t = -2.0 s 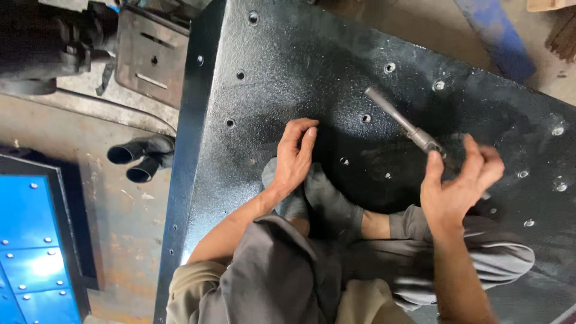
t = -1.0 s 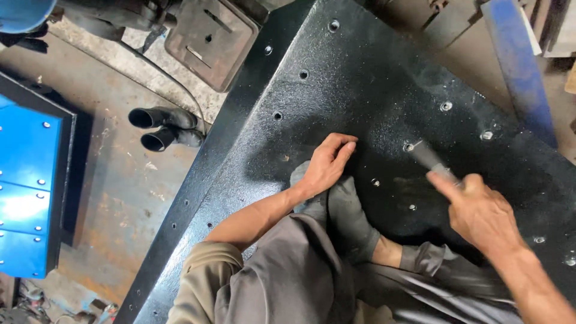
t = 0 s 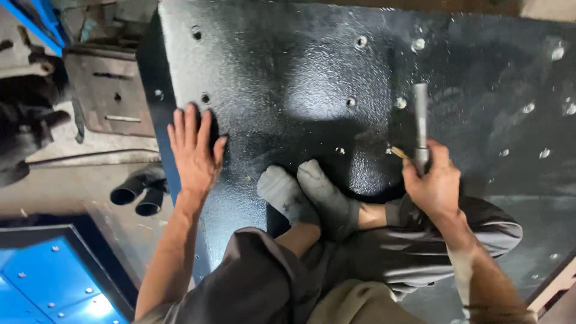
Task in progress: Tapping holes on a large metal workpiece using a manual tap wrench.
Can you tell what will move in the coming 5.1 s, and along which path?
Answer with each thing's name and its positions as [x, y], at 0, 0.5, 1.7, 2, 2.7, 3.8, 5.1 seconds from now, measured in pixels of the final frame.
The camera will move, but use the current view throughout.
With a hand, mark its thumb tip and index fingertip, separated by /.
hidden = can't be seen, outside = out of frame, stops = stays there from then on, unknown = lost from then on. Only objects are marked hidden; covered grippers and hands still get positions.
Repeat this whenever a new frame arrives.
steel tap wrench with tap: [421, 162] [406, 177] [412, 163] [400, 168] [421, 157] [422, 150] [419, 159]
left hand: [224, 137]/[206, 112] [256, 219]/[238, 204] [232, 163]/[224, 146] [342, 164]/[345, 131] [356, 137]/[379, 115] [352, 125]/[354, 100] [376, 186]/[359, 172]
right hand: [408, 157]/[431, 140] [396, 178]/[391, 161] [400, 164]/[414, 156] [400, 173]/[400, 165] [408, 154]/[425, 144] [396, 145]/[407, 144] [395, 149]/[402, 157]

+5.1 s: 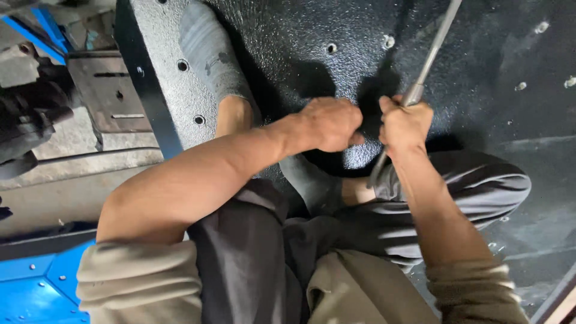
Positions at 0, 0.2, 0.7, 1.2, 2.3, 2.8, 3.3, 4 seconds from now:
steel tap wrench with tap: [408, 103] [408, 103] [399, 113] [410, 103] [418, 125] [394, 128] [400, 113] [445, 99]
left hand: [362, 138]/[343, 127] [373, 178]/[354, 161] [361, 167]/[353, 159] [358, 71]/[333, 62] [413, 114]/[425, 107] [399, 130]/[426, 119] [411, 101]/[387, 98] [401, 110]/[402, 98]
right hand: [381, 98]/[389, 105] [383, 91]/[389, 107] [408, 128]/[398, 89] [403, 115]/[421, 100] [440, 129]/[433, 124] [403, 154]/[398, 156] [418, 150]/[411, 137] [483, 111]/[511, 79]

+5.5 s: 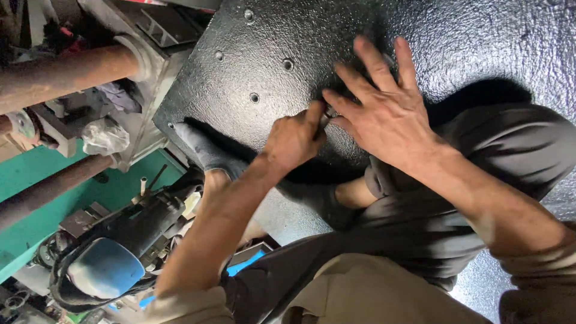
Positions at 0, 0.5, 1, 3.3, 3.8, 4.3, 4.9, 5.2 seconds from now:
steel tap wrench with tap: [333, 108] [314, 134] [310, 129] [307, 133] [305, 124] [313, 103] [309, 129] [310, 119]
left hand: [318, 126]/[310, 104] [315, 150]/[293, 135] [313, 115]/[295, 104] [367, 178]/[377, 168] [296, 66]/[293, 60] [272, 155]/[272, 147] [380, 184]/[375, 175] [259, 148]/[259, 138]
right hand: [337, 123]/[328, 95] [343, 139]/[357, 135] [332, 177]/[345, 167] unknown

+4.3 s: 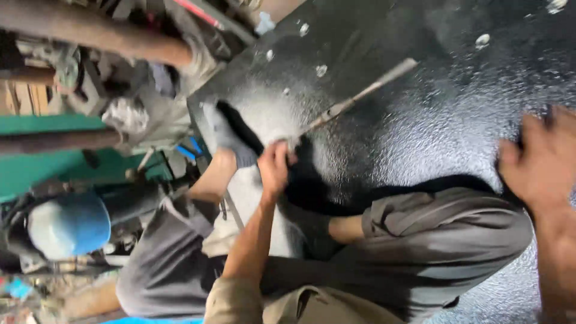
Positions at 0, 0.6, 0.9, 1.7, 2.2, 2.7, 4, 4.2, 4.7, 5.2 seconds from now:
steel tap wrench with tap: [331, 113] [327, 120] [326, 122] [325, 123] [327, 115] [329, 125] [321, 120] [327, 110] [339, 120] [336, 114]
left hand: [285, 149]/[286, 143] [378, 174]/[375, 167] [277, 135]/[279, 128] [275, 106]/[280, 107] [407, 148]/[389, 140] [286, 163]/[308, 150] [334, 132]/[338, 147] [347, 121]/[354, 139] [355, 134]/[355, 99] [349, 149]/[362, 123]
right hand: [475, 142]/[496, 121] [432, 125]/[439, 96] [433, 125]/[439, 96] [510, 85]/[537, 60] [498, 84]/[534, 62] [504, 87]/[533, 67] [511, 81]/[532, 65] [512, 80]/[531, 64] [507, 96]/[520, 78] [506, 98]/[515, 83]

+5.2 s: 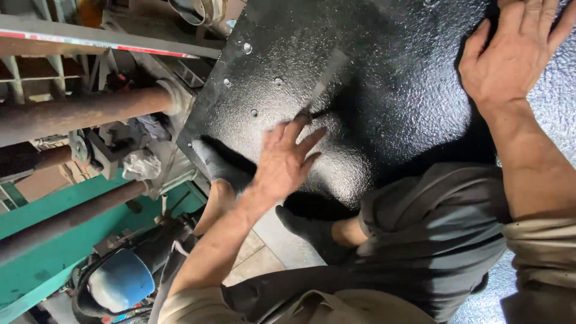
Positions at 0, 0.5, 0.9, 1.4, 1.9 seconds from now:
left hand: [320, 160]/[324, 131] [285, 156]/[302, 119] [300, 128]/[294, 144] [300, 133]/[290, 98] [306, 129]/[267, 93]

